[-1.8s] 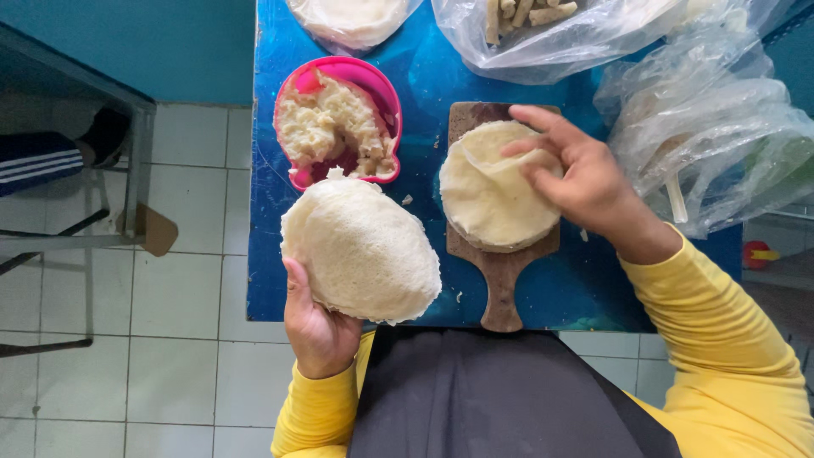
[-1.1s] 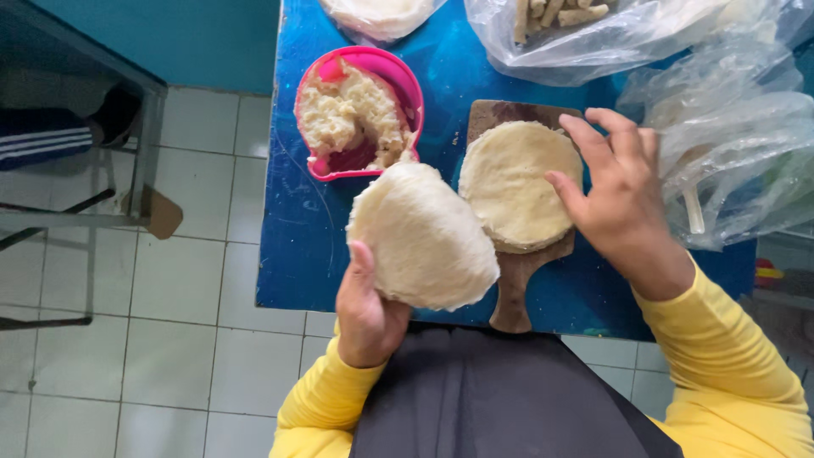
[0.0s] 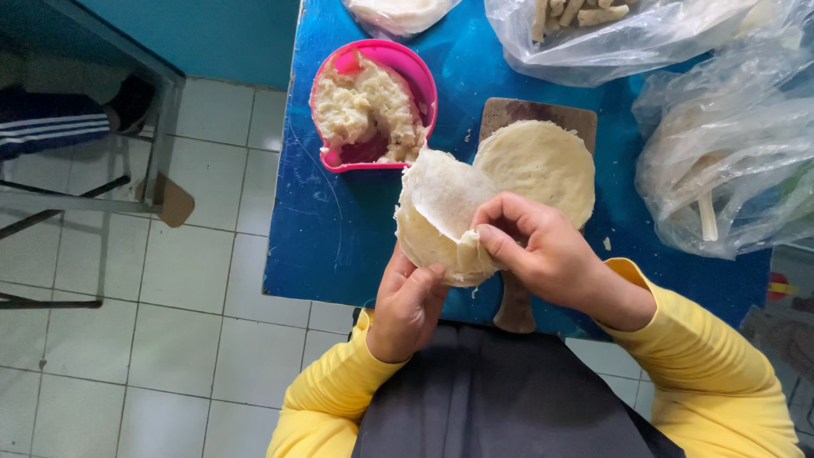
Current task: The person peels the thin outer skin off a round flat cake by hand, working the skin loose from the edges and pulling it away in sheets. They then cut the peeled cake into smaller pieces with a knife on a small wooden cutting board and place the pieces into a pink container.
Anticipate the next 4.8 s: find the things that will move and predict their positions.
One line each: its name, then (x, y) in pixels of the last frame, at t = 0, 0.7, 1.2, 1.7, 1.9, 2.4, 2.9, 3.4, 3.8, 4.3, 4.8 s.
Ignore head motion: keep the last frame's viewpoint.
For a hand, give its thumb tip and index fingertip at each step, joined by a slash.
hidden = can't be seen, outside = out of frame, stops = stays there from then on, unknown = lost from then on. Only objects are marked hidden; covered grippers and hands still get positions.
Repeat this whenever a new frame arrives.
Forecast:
bunch of thin round pastry skins: (445, 219) (449, 223) (410, 231) (361, 235) (360, 239) (373, 238) (391, 239) (439, 220) (445, 237) (439, 252) (359, 238)
thin round pastry skin: (453, 206) (457, 209) (480, 211) (580, 168) (540, 202) (527, 188) (527, 185) (536, 167) stops
thin round pastry skin: hidden hidden hidden hidden hidden hidden hidden (450, 215) (461, 212) (497, 220) (594, 166)
left hand: (437, 267)/(432, 207) (449, 265)/(450, 220) (398, 276)/(401, 233) (345, 289)/(332, 237) (346, 288)/(332, 240) (356, 285)/(348, 239) (375, 284)/(374, 241) (436, 276)/(446, 226) (432, 264)/(443, 220) (402, 274)/(420, 230) (318, 266)/(329, 223)
right hand: (478, 235)/(476, 233) (477, 252)/(469, 230) (554, 173)/(523, 168) (612, 142)/(610, 125) (579, 168)/(569, 153) (544, 155)/(550, 143) (537, 148)/(555, 118) (463, 265)/(471, 249) (505, 203)/(478, 200) (540, 194)/(506, 185) (647, 145)/(603, 140)

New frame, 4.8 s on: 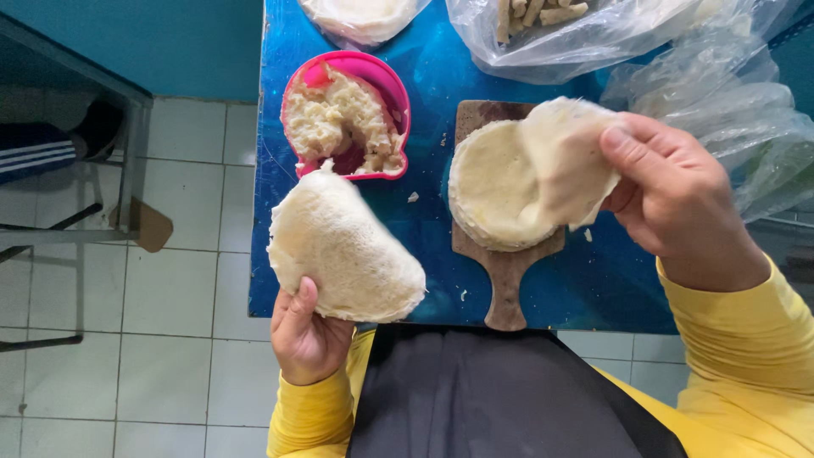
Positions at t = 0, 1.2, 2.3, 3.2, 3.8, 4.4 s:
bunch of thin round pastry skins: (345, 249) (438, 222) (440, 217) (433, 220) stops
thin round pastry skin: (570, 160) (511, 175) stops
left hand: (304, 282)/(313, 237) (402, 264)/(440, 218) (438, 274)/(448, 222) (440, 290)/(418, 220) (430, 280)/(410, 210) (442, 285)/(416, 215)
right hand: (618, 136)/(576, 134) (449, 287)/(453, 266) (447, 281)/(450, 261) (449, 287)/(450, 264) (464, 262)/(461, 256) (459, 272)/(458, 266)

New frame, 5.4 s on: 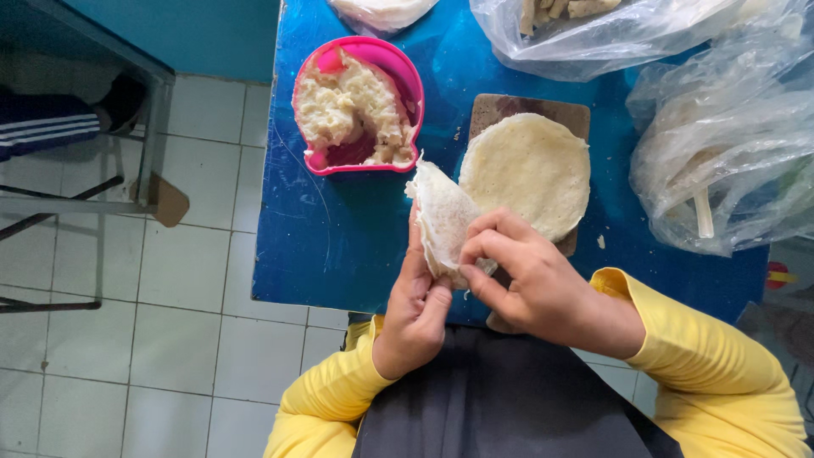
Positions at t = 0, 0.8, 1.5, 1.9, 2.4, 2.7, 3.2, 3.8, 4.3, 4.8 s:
bunch of thin round pastry skins: (445, 221) (450, 227) (454, 246) (460, 275) (457, 266) (443, 265) (447, 242) (510, 237) (497, 101) (488, 122)
left hand: (447, 281)/(419, 208) (455, 280)/(427, 207) (452, 288)/(439, 217) (440, 319)/(452, 246) (448, 289)/(457, 254) (435, 284)/(442, 255) (418, 270)/(431, 245) (448, 146)/(486, 112) (468, 130)/(497, 107) (435, 118)/(476, 106)
right hand: (467, 277)/(471, 264) (462, 304)/(467, 257) (477, 265)/(473, 248) (484, 288)/(483, 273) (469, 286)/(464, 277) (466, 282)/(462, 260) (494, 227)/(484, 216) (571, 175)/(535, 167) (497, 153)/(526, 89) (549, 120)/(515, 105)

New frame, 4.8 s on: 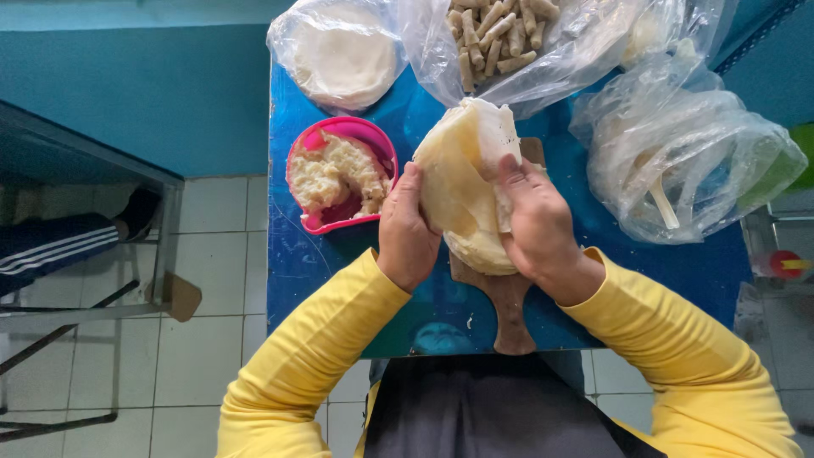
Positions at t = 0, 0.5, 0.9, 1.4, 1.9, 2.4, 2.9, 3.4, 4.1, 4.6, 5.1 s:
bunch of thin round pastry skins: (460, 168) (467, 166) (458, 169) (452, 171) (446, 171) (447, 183) (441, 177) (346, 141) (373, 153) (394, 159) (451, 178)
thin round pastry skin: (501, 150) (518, 177) (525, 176) (529, 164) (496, 188) (497, 188) (516, 193) (601, 169) (507, 196) (499, 228) (499, 228)
left hand: (413, 172)/(447, 156) (432, 175)/(436, 147) (430, 181)/(433, 142) (454, 182)/(459, 150) (445, 187)/(453, 165) (449, 203)/(455, 173) (406, 164)/(433, 144) (300, 150)/(309, 115) (328, 153)/(337, 122) (352, 155)/(367, 125) (395, 181)/(452, 159)
right hand: (513, 156)/(482, 150) (540, 153)/(505, 141) (575, 154)/(529, 143) (534, 186)/(531, 150) (570, 169)/(545, 162) (507, 196)/(491, 171) (552, 168)/(513, 154) (660, 131)/(625, 132) (501, 250)/(487, 219) (512, 249)/(511, 195) (459, 244)/(464, 224)

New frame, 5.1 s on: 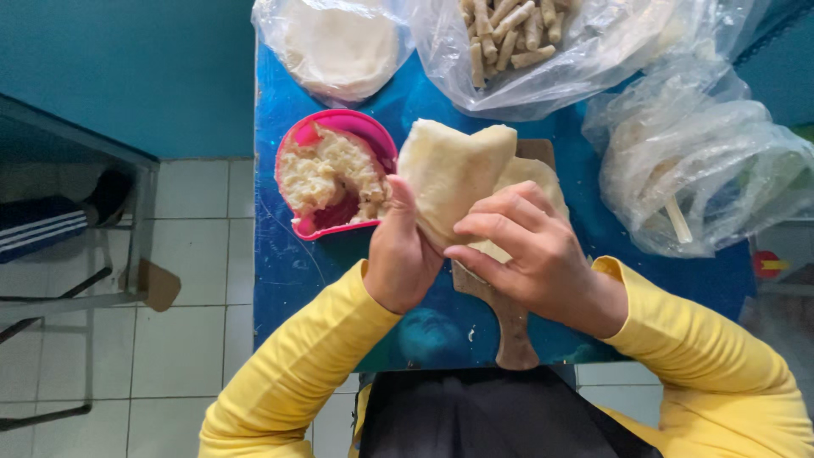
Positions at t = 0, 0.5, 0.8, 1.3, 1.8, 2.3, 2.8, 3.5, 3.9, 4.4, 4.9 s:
bunch of thin round pastry skins: (453, 178) (449, 190) (448, 195) (433, 179) (392, 169) (396, 171) (455, 177) (465, 178) (457, 182) (465, 187) (459, 184)
thin round pastry skin: hidden (467, 192) (482, 189) (573, 138) (534, 162) (510, 210) (495, 247) stops
left hand: (392, 179)/(453, 156) (451, 207)/(468, 183) (454, 211)/(475, 187) (368, 160)/(403, 129) (339, 158)/(358, 129) (352, 159)/(372, 130) (410, 188)/(466, 167) (459, 228)/(479, 182) (444, 215)/(464, 190) (460, 244)/(476, 204) (472, 208)/(466, 169)
right hand: (459, 248)/(466, 229) (502, 192)/(494, 186) (499, 204)/(503, 189) (653, 95)/(625, 87) (547, 218)/(525, 192) (488, 268)/(478, 238) (461, 234)/(464, 215) (479, 226)/(477, 214) (503, 179)/(496, 178) (493, 206)/(498, 191) (489, 216)/(491, 172)

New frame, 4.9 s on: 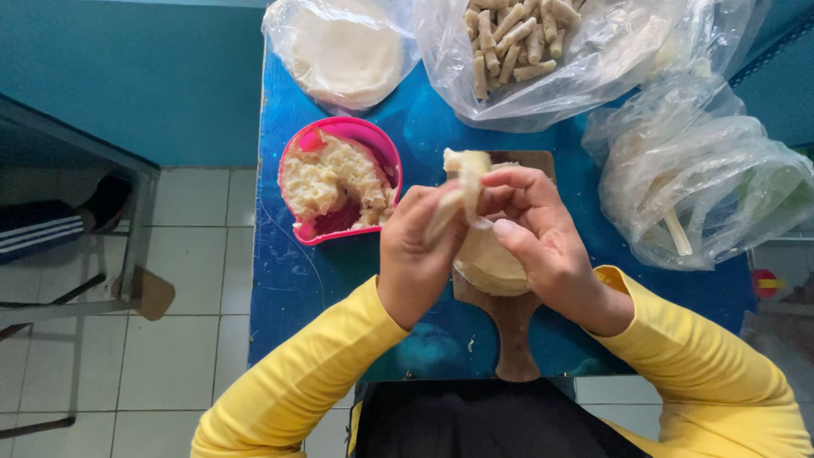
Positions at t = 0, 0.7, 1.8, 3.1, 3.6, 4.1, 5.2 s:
bunch of thin round pastry skins: (460, 193) (446, 191) (445, 188) (396, 159) (409, 163) (445, 180) (481, 208)
thin round pastry skin: (473, 198) (495, 189) (499, 191) (511, 210) (509, 221) (522, 196) (522, 196)
left hand: (473, 218)/(468, 179) (456, 206)/(458, 177) (420, 182)/(455, 171) (349, 159)/(385, 127) (363, 157)/(401, 128) (388, 167)/(453, 147) (479, 222)/(483, 186)
right hand: (490, 226)/(492, 183) (513, 193)/(499, 188) (526, 168)/(497, 157) (517, 263)/(490, 229) (485, 291)/(480, 247) (453, 257)/(450, 235) (497, 212)/(499, 198)

